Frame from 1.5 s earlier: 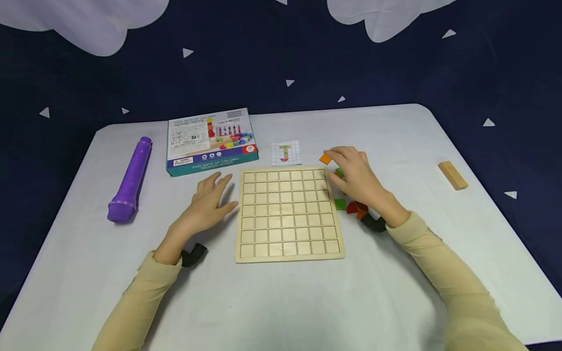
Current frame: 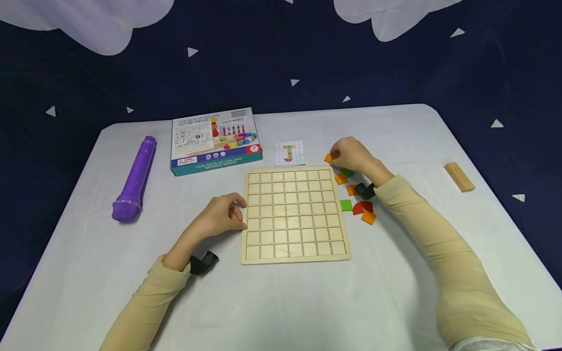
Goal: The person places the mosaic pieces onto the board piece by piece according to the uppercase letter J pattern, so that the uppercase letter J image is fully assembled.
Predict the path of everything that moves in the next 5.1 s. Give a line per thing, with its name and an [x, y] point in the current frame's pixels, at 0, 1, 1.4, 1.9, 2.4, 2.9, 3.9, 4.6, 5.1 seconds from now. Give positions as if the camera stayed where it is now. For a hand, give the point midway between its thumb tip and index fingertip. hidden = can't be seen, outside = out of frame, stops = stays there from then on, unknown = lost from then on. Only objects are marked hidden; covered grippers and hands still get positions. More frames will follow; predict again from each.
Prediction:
orange square tile: [329, 158] [328, 166] [318, 174] [304, 180] [288, 185] [282, 186] stops
right hand: [331, 159] [330, 167] [322, 174] [305, 181] [289, 186] [284, 187] [286, 183] [314, 168] [337, 164]

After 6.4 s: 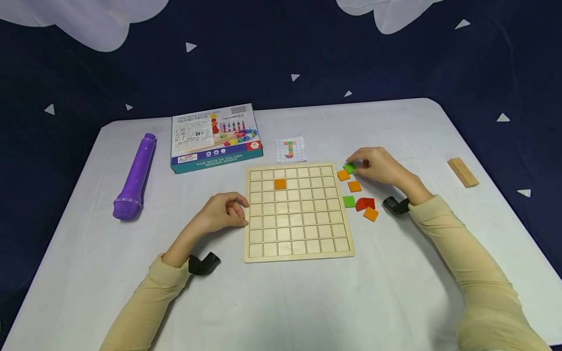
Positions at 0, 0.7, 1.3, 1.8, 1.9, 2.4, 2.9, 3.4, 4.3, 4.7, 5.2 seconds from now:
green square tile: [350, 168] [351, 169] [335, 169] [312, 177] [308, 178] [300, 182] [296, 183] stops
right hand: [353, 167] [355, 169] [336, 170] [312, 178] [308, 179] [301, 184] [296, 185] [293, 185] [311, 170] [326, 166] [343, 166]

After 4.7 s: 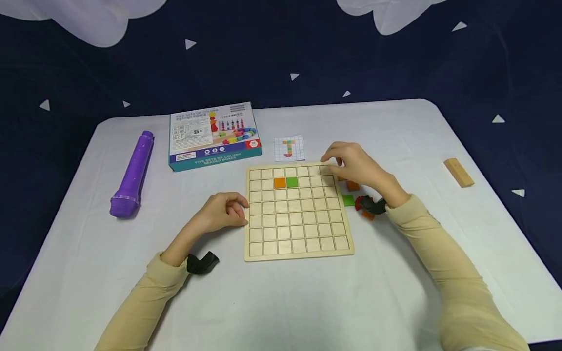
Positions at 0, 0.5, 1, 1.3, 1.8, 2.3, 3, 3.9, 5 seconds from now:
orange square tile: [341, 177] [341, 177] [341, 177] [341, 176] [342, 176] [344, 174] [329, 176] [309, 180] [303, 182]
right hand: [325, 165] [341, 165] [347, 170] [345, 174] [343, 177] [346, 175] [328, 178] [310, 181] [303, 184]

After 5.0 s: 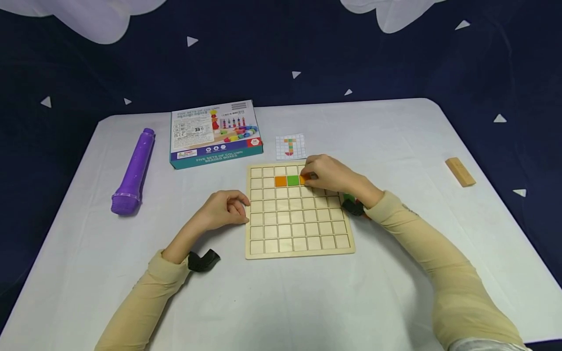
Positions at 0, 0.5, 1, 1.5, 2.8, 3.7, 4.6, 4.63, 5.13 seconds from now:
orange square tile: [354, 186] [354, 186] [354, 186] [354, 186] [355, 184] [345, 180] [317, 183] [315, 184] [304, 188]
right hand: [304, 182] [311, 178] [328, 175] [346, 174] [357, 186] [347, 181] [317, 184] [316, 184] [306, 189]

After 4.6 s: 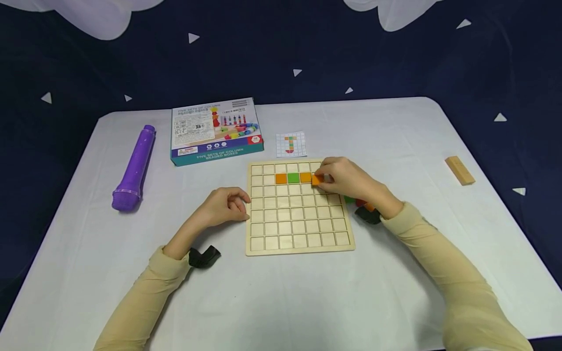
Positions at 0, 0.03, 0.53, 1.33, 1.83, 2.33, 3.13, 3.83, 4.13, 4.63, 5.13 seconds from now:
orange square tile: [317, 180] [315, 181] [305, 185] [297, 189] stops
right hand: [318, 182] [317, 182] [306, 186] [298, 192] [293, 191] [306, 182] [340, 179] [349, 186] [350, 191] [351, 199] [356, 196]

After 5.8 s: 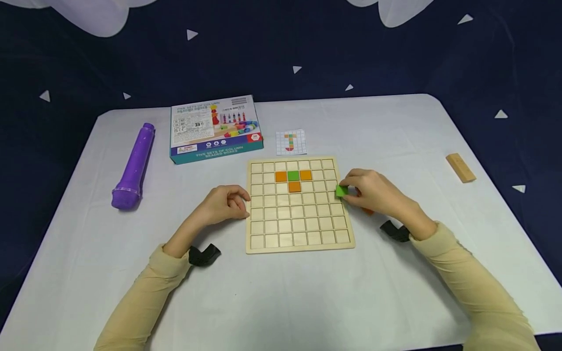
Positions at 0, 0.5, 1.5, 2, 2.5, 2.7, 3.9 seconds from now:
green square tile: [341, 191] [325, 192] [303, 198] [297, 199] stops
right hand: [344, 192] [327, 193] [305, 200] [299, 202] [297, 201] [296, 202] [340, 193]

